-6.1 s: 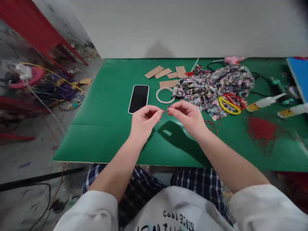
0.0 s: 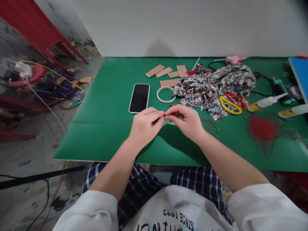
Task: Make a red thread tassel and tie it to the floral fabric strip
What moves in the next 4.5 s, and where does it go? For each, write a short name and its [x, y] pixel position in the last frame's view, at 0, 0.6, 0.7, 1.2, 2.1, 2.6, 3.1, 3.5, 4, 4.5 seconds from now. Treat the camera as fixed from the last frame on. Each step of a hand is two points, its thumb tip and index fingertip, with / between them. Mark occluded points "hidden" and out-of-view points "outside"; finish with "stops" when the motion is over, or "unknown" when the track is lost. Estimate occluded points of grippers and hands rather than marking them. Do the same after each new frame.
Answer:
left hand: [163, 116]/[167, 116] [165, 115]/[167, 116] [165, 114]/[167, 116] [166, 114]/[168, 112] [165, 115]/[166, 111] [166, 115]/[168, 114] [165, 114]/[168, 115] [161, 109]/[166, 111] [165, 113]/[168, 116] [167, 115]/[165, 124]
right hand: [166, 117]/[165, 116] [168, 114]/[166, 114] [169, 112]/[168, 113] [170, 110]/[169, 113] [169, 111]/[168, 113] [170, 113]/[166, 111] [170, 113]/[166, 108] [170, 114]/[167, 108] [174, 110]/[170, 107] [169, 118]/[163, 114]

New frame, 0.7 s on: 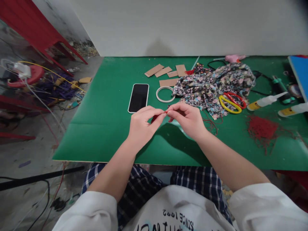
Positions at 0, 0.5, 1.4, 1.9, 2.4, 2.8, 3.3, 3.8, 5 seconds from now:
left hand: [165, 114]/[166, 116] [165, 114]/[168, 112] [164, 115]/[165, 110] [165, 115]/[167, 114] [165, 114]/[167, 115] [160, 109]/[165, 110] [164, 113]/[167, 116] [166, 115]/[164, 124] [169, 119]/[169, 123]
right hand: [168, 112]/[167, 113] [169, 110]/[169, 113] [168, 111]/[167, 113] [169, 113]/[165, 111] [169, 112]/[165, 108] [169, 114]/[166, 108] [173, 110]/[169, 107] [168, 117]/[162, 114] [170, 115]/[170, 115]

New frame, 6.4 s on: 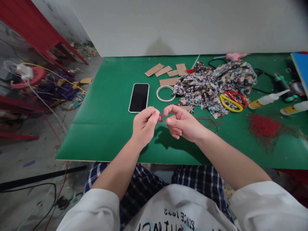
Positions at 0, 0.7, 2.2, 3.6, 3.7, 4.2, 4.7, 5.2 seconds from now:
left hand: [157, 111]/[159, 122] [161, 113]/[161, 123] [160, 110]/[160, 120] [156, 106]/[160, 113] [157, 106]/[160, 113] [158, 107]/[162, 113] [158, 107]/[161, 114] [159, 106]/[161, 109]
right hand: [166, 120]/[166, 116] [168, 112]/[164, 113] [161, 122]/[164, 125] [160, 119]/[162, 118] [158, 122]/[158, 118] [159, 122]/[160, 125] [161, 123]/[161, 127] [166, 116]/[164, 118]

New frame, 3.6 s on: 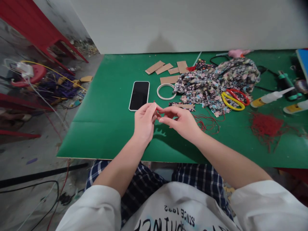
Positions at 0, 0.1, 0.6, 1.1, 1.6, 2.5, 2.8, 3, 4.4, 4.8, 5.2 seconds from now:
red thread tassel: [158, 114] [159, 114] [159, 114] [158, 114] [159, 114] [156, 111] [158, 112] [158, 116] [170, 117] [169, 113] [172, 117]
left hand: [157, 104]/[160, 111] [157, 104]/[161, 111] [158, 105]/[162, 111] [158, 105]/[162, 112] [159, 104]/[162, 108] [154, 102]/[156, 105] [157, 106]/[156, 105] [158, 107]/[156, 106] [166, 120]/[172, 118] [165, 119]/[170, 118] [170, 118]/[167, 116]
right hand: [161, 117]/[162, 116] [159, 120]/[159, 116] [160, 120]/[160, 123] [161, 122]/[161, 125] [166, 114]/[164, 116] [171, 113]/[167, 113] [176, 111]/[173, 112] [177, 112]/[174, 114] [182, 106]/[182, 108] [181, 112]/[182, 114] [183, 109]/[182, 110]

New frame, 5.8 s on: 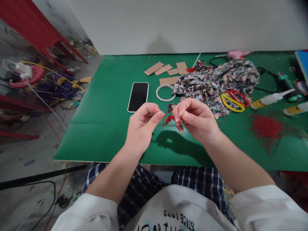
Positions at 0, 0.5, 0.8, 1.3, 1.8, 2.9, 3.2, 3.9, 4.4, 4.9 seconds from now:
red thread tassel: [168, 120] [168, 122] [167, 122] [167, 123] [166, 123] [158, 117] [161, 117] [157, 117] stops
left hand: [163, 113]/[160, 115] [162, 112]/[159, 115] [161, 111]/[158, 114] [160, 111]/[158, 113] [161, 111]/[157, 112] [165, 117]/[165, 99] [162, 120]/[164, 97] [165, 116]/[168, 109] [164, 116]/[164, 102] [164, 117]/[166, 103]
right hand: [183, 114]/[183, 115] [182, 115]/[182, 116] [182, 115]/[181, 117] [181, 116]/[180, 117] [180, 116]/[179, 117] [174, 108]/[170, 104] [166, 119]/[161, 115] [175, 106]/[173, 105] [173, 103]/[168, 104] [167, 114]/[167, 115]

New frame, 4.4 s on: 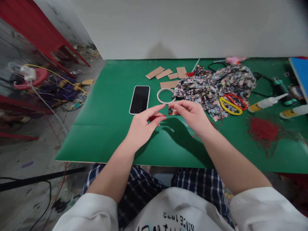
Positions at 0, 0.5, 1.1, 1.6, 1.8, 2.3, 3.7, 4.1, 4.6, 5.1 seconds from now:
red thread tassel: [154, 118] [156, 119] [157, 118] [155, 121] [154, 121] [152, 119] [153, 117] [153, 117] [158, 121] [161, 123]
left hand: [165, 118]/[165, 105] [165, 119]/[166, 106] [167, 116]/[167, 120] [165, 119]/[166, 122] [165, 120]/[165, 122] [161, 117]/[161, 119] [164, 115]/[163, 117] [164, 114]/[164, 116] [169, 119]/[168, 121] [171, 124]/[168, 124]
right hand: [174, 106]/[169, 107] [168, 116]/[168, 118] [170, 113]/[169, 115] [167, 115]/[163, 118] [167, 117]/[167, 118] [171, 113]/[168, 110] [171, 110]/[169, 112] [170, 111]/[169, 112] [174, 108]/[174, 109] [181, 109]/[180, 111]

